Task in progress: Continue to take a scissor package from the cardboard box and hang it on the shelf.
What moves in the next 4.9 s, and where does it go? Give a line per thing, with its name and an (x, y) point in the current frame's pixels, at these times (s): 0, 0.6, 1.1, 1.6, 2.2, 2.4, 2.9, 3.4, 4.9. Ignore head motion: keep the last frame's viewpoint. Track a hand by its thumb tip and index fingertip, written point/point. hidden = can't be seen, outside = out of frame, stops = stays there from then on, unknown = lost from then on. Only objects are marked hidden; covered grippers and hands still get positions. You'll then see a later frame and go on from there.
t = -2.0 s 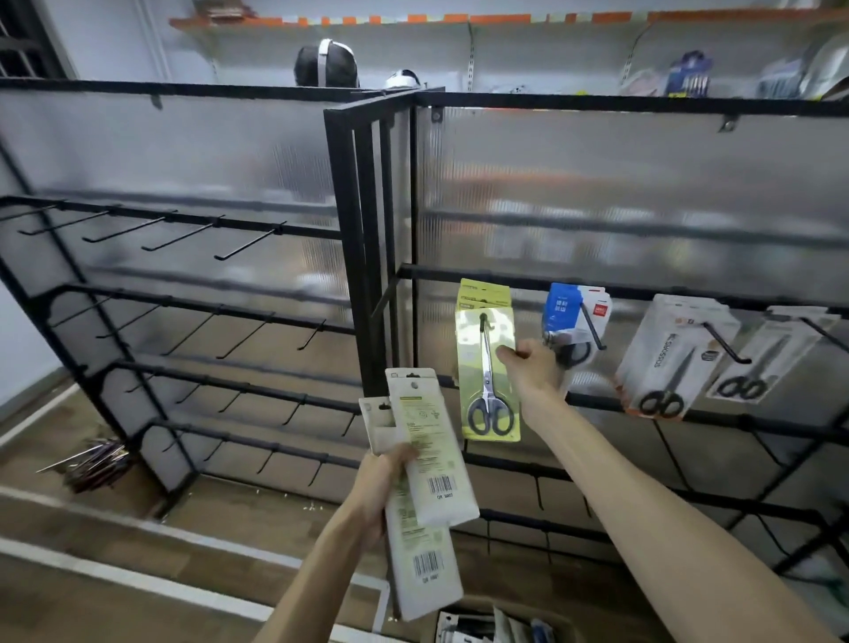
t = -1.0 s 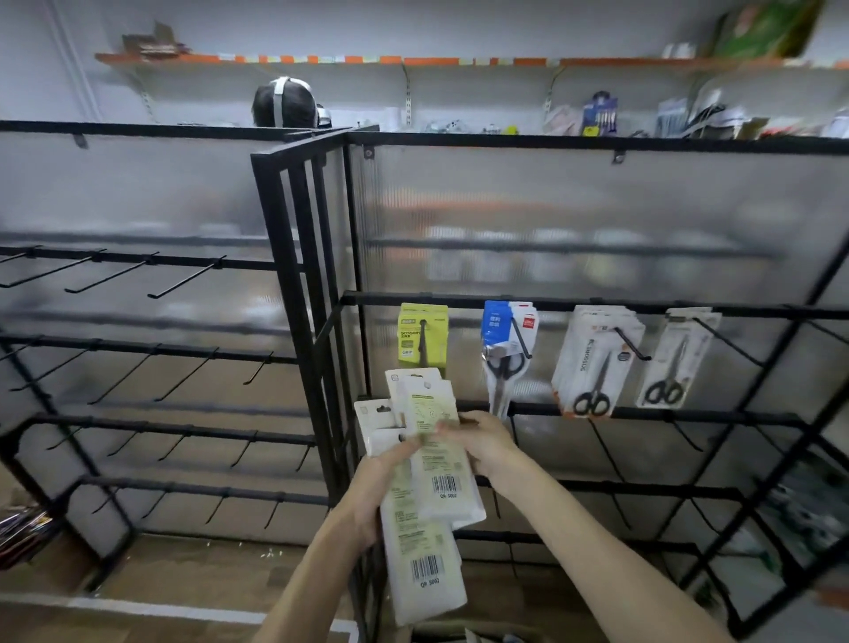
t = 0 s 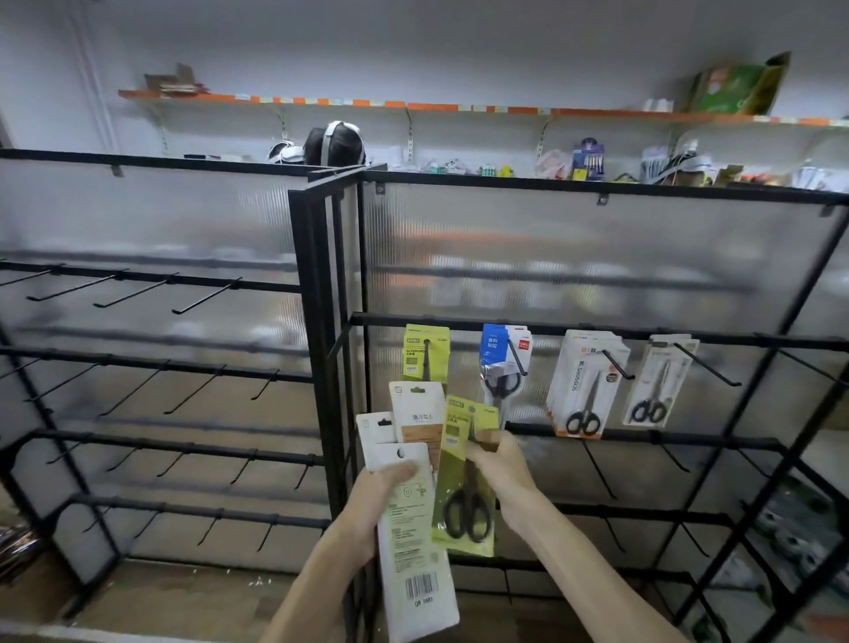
green scissor package: (467, 475) (427, 415) (431, 412) (430, 382) (426, 372) stops
white scissor package with orange back label: (419, 427) (384, 445) (388, 447) (397, 441) (453, 445) (478, 459) (495, 498) (605, 492) (674, 398)
green scissor package: (413, 541) (377, 535) (376, 517) (381, 506) (421, 516) (428, 524) (470, 542) (525, 533) (683, 480)
white scissor package: (375, 430) (342, 434) (343, 424) (350, 414) (393, 415) (420, 421) (436, 427) hidden (649, 402)
left hand: (415, 476)/(423, 469) (375, 471)/(385, 463) (375, 458)/(385, 451) (382, 450)/(389, 445) (426, 460)/(434, 452) (443, 463)/(454, 456) (481, 477)/(490, 478) (532, 475)/(533, 477) (671, 425)/(672, 424)
right hand: (457, 437)/(469, 436) (439, 386)/(436, 391) (444, 385)/(441, 392) (441, 358)/(437, 368) (450, 437)/(445, 425) (469, 439)/(466, 425) (489, 456)/(505, 447) (618, 455)/(612, 460) (692, 371)/(686, 384)

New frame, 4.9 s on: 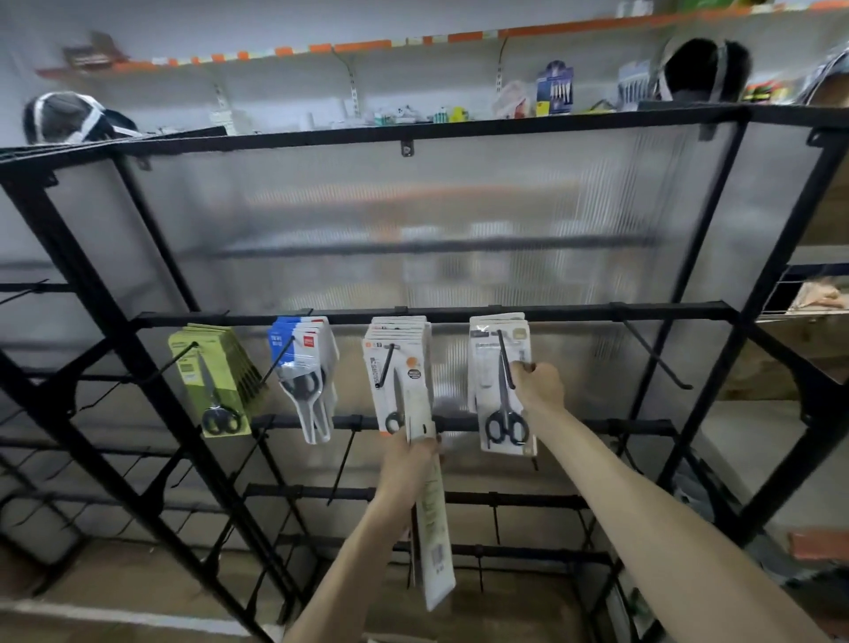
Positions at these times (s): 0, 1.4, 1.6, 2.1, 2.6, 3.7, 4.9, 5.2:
white scissor package with orange back label: (504, 391) (496, 358) stops
green scissor package: (432, 510) (522, 505) (526, 498) (509, 479) (409, 456) (187, 434) (205, 389) (205, 389)
white scissor package: (415, 411) (486, 501) (464, 486) (427, 512) (325, 492) (115, 488) (364, 487) (445, 465)
left hand: (436, 440)/(442, 437) (506, 461)/(517, 459) (487, 442)/(494, 437) (436, 453)/(435, 441) (328, 449)/(329, 440) (85, 445)/(104, 435) (317, 465)/(319, 425) (353, 460)/(358, 429)
right hand: (514, 360)/(510, 375) (524, 438)/(509, 450) (525, 455)/(530, 436) (514, 433)/(503, 421) (408, 413)/(401, 405) (172, 392)/(185, 393) (373, 425)/(366, 454) (444, 408)/(454, 421)

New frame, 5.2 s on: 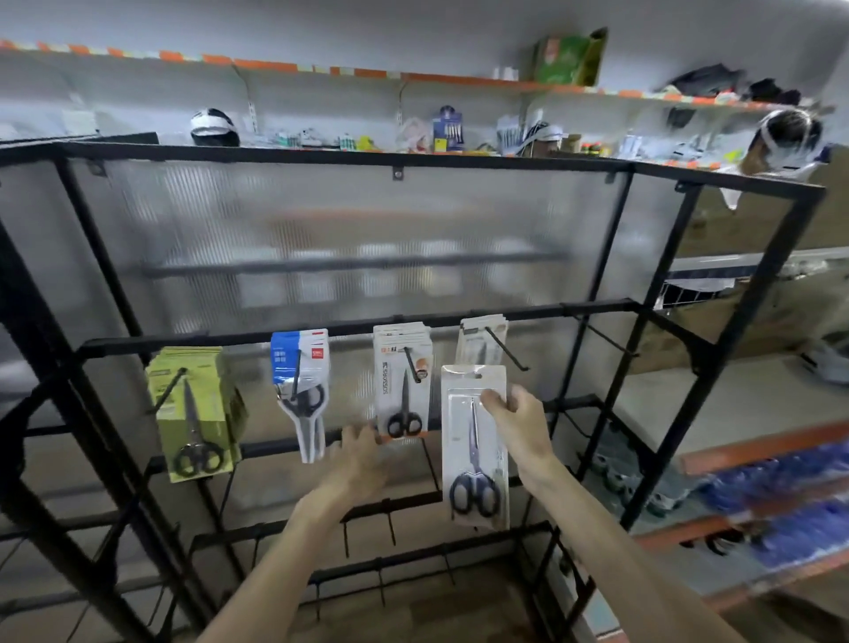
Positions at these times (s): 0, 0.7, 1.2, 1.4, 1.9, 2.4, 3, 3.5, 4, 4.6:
white scissor package: (475, 445) (524, 432) (491, 380) (486, 374) (479, 365) stops
left hand: (386, 459)/(379, 431) (449, 447)/(442, 427) (459, 427)/(448, 400) (447, 421)/(441, 397) (437, 435)/(434, 399) (329, 502)/(333, 436) outside/(304, 582) outside outside outside
right hand: (483, 392)/(486, 403) (538, 381)/(538, 394) (503, 345)/(505, 357) (500, 338)/(502, 354) (498, 417)/(495, 412) (392, 482)/(400, 428) (375, 622)/(378, 571) outside outside outside

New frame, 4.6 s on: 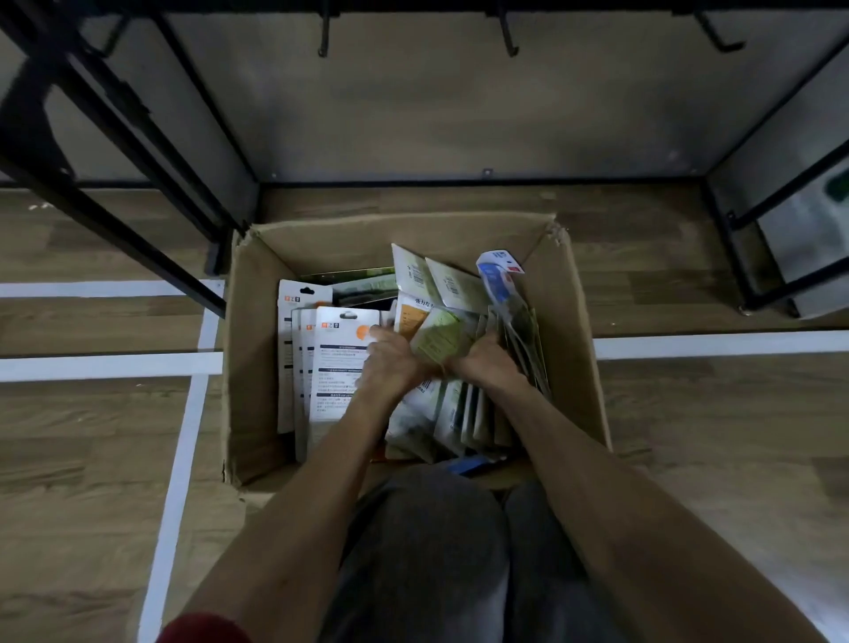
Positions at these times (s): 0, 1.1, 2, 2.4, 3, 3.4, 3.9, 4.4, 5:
bunch of scissor packages: (444, 371) (427, 384) (393, 319) hidden hidden hidden hidden hidden hidden
left hand: (448, 368)/(377, 333) (436, 371)/(380, 339) (385, 306)/(328, 285) unknown
right hand: (434, 361)/(492, 331) (429, 346)/(488, 340) (421, 286)/(438, 283) unknown

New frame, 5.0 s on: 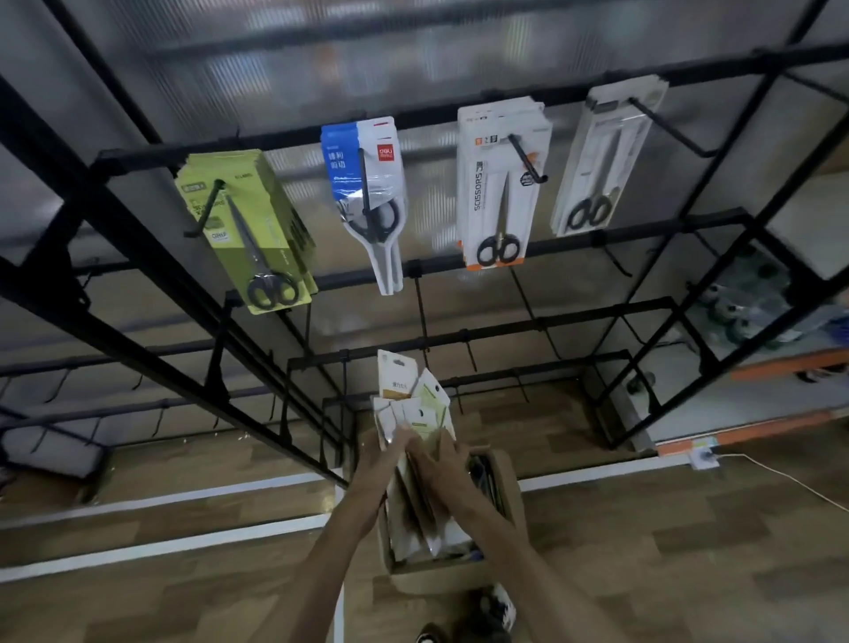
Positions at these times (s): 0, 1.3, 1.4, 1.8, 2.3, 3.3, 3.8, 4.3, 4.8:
bunch of scissor packages: (414, 451) (385, 439) (378, 445) (375, 464) (383, 419) (287, 439) (233, 446) (243, 462) (246, 494)
green scissor package: hidden (403, 449) (401, 456) (432, 437) (448, 416) (254, 343) (245, 297) (252, 254) (218, 229)
green scissor package: hidden hidden hidden (379, 487) (378, 451) (275, 483) (203, 482) (220, 488) (238, 563)
green scissor package: (431, 396) (418, 369) (414, 372) (399, 362) (404, 335) (282, 339) (211, 341) (237, 365) (244, 379)
left hand: (412, 419)/(411, 425) (395, 425)/(396, 420) (391, 428)/(390, 426) (377, 445)/(378, 449) (376, 409)/(368, 396) (275, 411)/(260, 396) (217, 430)/(206, 416) (226, 441)/(213, 436) (234, 486)/(231, 473)
right hand: (402, 434)/(421, 439) (408, 430)/(407, 423) (408, 434)/(403, 430) (446, 411)/(439, 418) (456, 370)/(462, 378) (274, 284)/(265, 291) (262, 250)/(261, 255) (269, 214)/(273, 233) (205, 518)/(260, 451)

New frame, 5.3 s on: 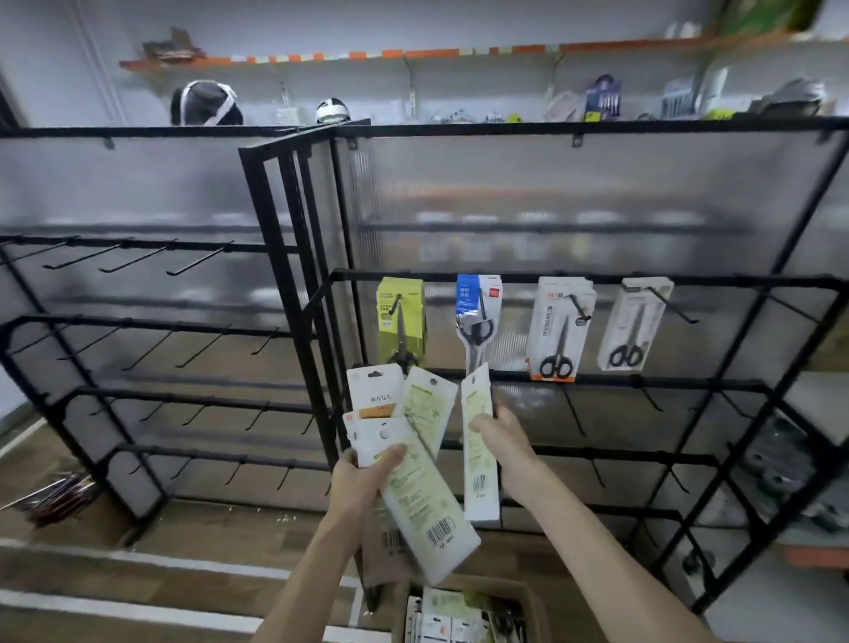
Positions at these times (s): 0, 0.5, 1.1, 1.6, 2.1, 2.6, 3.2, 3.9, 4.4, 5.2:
bunch of scissor packages: (411, 484) (343, 443) (327, 447) (329, 463) (331, 475) (395, 439) (396, 450) (407, 453) (360, 450) (346, 429)
green scissor package: (479, 444) (393, 410) (379, 347) (388, 344) (395, 309) stops
green scissor package: (427, 407) (360, 373) (355, 392) (362, 406) (367, 408) (427, 371) (451, 381) (447, 427) (416, 380) (400, 355)
left hand: (406, 452)/(389, 448) (343, 416)/(336, 412) (329, 421)/(325, 415) (332, 438)/(325, 433) (331, 450)/(326, 444) (393, 408)/(386, 402) (388, 421)/(385, 417) (404, 429)/(396, 414) (357, 427)/(348, 416) (347, 410)/(343, 400)
right hand: (471, 423)/(469, 406) (399, 377)/(420, 366) (396, 323)/(394, 318) (409, 318)/(402, 328) (413, 351)/(413, 366) (419, 394)/(421, 384) (449, 388)/(445, 372) (434, 387)/(436, 397) (425, 364)/(425, 371) (411, 345)/(411, 359)

